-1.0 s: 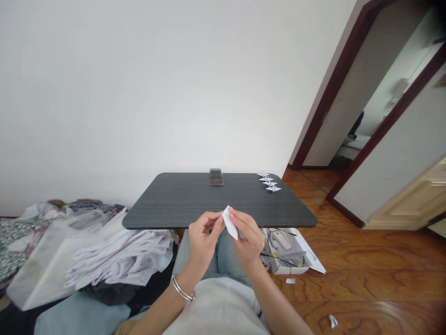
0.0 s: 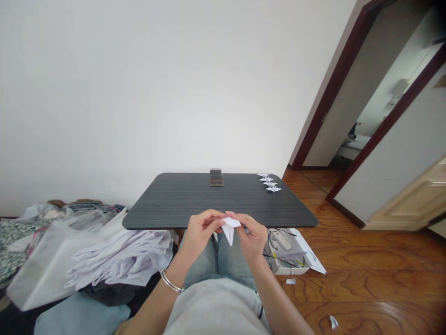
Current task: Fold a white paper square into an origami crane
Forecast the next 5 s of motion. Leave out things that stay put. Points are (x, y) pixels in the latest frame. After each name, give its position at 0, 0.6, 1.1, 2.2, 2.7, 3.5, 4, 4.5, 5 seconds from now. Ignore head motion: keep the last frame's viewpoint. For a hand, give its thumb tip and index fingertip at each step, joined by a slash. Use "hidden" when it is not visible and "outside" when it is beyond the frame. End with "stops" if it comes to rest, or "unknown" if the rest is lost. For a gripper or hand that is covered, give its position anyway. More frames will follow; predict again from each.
partly folded white origami paper: (229, 227) (226, 232) (222, 217) (229, 219) (226, 220) (225, 218) (225, 221) (229, 223) (229, 221)
left hand: (224, 221)/(228, 218) (224, 225)/(227, 222) (218, 215)/(219, 216) (224, 220)/(225, 211) (223, 218)/(224, 213) (222, 216)/(222, 214) (221, 224)/(224, 213) (223, 227)/(229, 220) (223, 226)/(228, 222)
right hand: (235, 221)/(227, 215) (230, 222)/(223, 221) (232, 216)/(231, 212) (224, 225)/(228, 220) (225, 224)/(231, 221) (223, 224)/(229, 216) (223, 227)/(226, 217) stops

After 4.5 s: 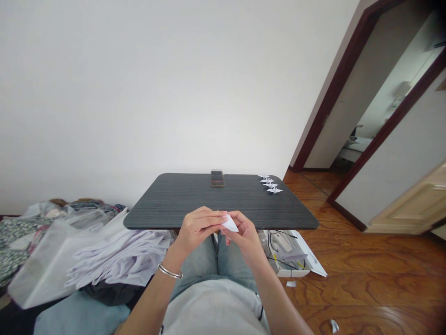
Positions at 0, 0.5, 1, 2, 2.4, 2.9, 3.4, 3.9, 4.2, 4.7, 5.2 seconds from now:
partly folded white origami paper: (229, 223) (229, 221) (230, 222) (229, 231) (223, 219) (225, 220) (224, 229) (225, 222) (223, 224) (225, 230) (226, 234)
left hand: (223, 227)/(230, 221) (223, 226)/(228, 223) (226, 227)/(233, 225) (237, 236)/(238, 233) (235, 237)/(239, 233) (229, 230)/(233, 229) (225, 216)/(225, 217) (225, 217)/(226, 224) (225, 220)/(225, 223) (227, 225)/(228, 225) (228, 230)/(231, 227)
right hand: (222, 229)/(225, 219) (222, 229)/(224, 220) (220, 232)/(224, 222) (220, 234)/(224, 223) (219, 236)/(224, 224) (221, 232)/(224, 222) (228, 221)/(227, 227) (230, 219)/(230, 226) stops

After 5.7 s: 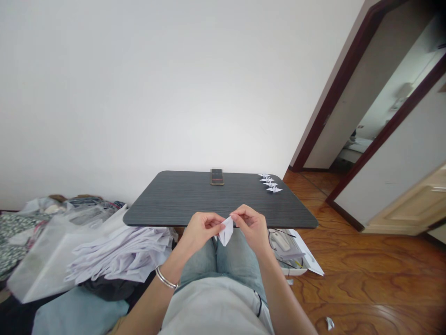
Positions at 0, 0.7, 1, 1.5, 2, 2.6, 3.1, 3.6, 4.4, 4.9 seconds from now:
partly folded white origami paper: (226, 231) (224, 235) (224, 233) (224, 234) (223, 235) (224, 236) (232, 232) (230, 221) stops
left hand: (228, 228)/(230, 225) (230, 222)/(227, 231) (231, 221)/(227, 229) (230, 222)/(227, 231) (231, 225)/(227, 233) (232, 222)/(227, 233) (229, 224)/(228, 233) (231, 226)/(227, 216) (226, 220)/(226, 216) (227, 218)/(226, 226)
right hand: (232, 215)/(231, 220) (228, 217)/(230, 224) (231, 214)/(231, 224) (231, 216)/(230, 224) (229, 220)/(230, 224) (230, 218)/(232, 225) (239, 211)/(241, 222) (244, 210)/(243, 217) (229, 219)/(229, 217) (230, 218)/(231, 226)

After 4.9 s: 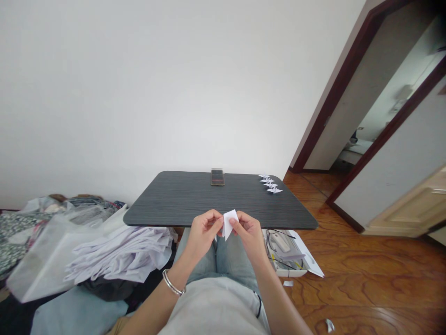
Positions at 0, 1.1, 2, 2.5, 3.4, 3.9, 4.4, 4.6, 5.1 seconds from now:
left hand: (226, 219)/(225, 227) (228, 222)/(230, 226) (223, 216)/(222, 228) (227, 222)/(224, 234) (228, 222)/(224, 228) (228, 226)/(225, 224) (225, 225)/(227, 214) (224, 224)/(230, 214) (224, 220)/(228, 220)

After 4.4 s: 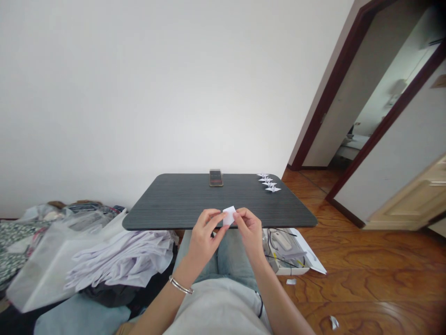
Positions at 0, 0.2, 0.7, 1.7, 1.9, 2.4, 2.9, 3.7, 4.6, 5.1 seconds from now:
partly folded white origami paper: (229, 216) (225, 217) (227, 218) (222, 222) (224, 221) (225, 225) (224, 230) (223, 228) (223, 223) (224, 224)
left hand: (225, 226)/(227, 215) (225, 225)/(229, 214) (224, 221)/(228, 221) (222, 218)/(224, 214) (221, 218)/(225, 214) (223, 222)/(230, 220) (222, 234)/(219, 228) (225, 237)/(220, 231) (224, 231)/(220, 223) (224, 231)/(220, 223)
right hand: (235, 213)/(234, 220) (234, 214)/(230, 219) (232, 215)/(232, 219) (227, 221)/(227, 220) (228, 221)/(230, 223) (229, 221)/(231, 225) (228, 225)/(232, 229) (227, 226)/(231, 230) (229, 233)/(227, 223) (229, 234)/(227, 223)

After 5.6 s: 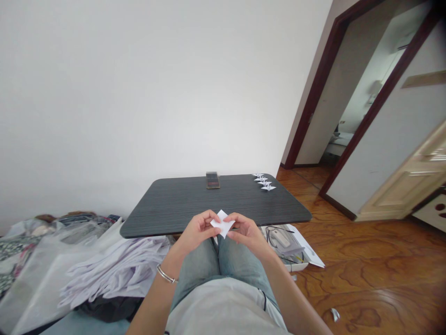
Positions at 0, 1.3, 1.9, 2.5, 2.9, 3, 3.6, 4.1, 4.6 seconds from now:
left hand: (223, 231)/(219, 224) (230, 235)/(225, 217) (230, 228)/(225, 215) (226, 222)/(227, 216) (225, 220)/(229, 217) (225, 220)/(229, 216) (225, 221)/(229, 213) (225, 221)/(224, 214) (224, 221)/(223, 222)
right hand: (228, 235)/(225, 223) (233, 221)/(229, 220) (233, 221)/(230, 221) (233, 223)/(228, 220) (234, 224)/(224, 220) (234, 224)/(225, 220) (231, 225)/(225, 221) (231, 222)/(225, 222) (231, 221)/(225, 221)

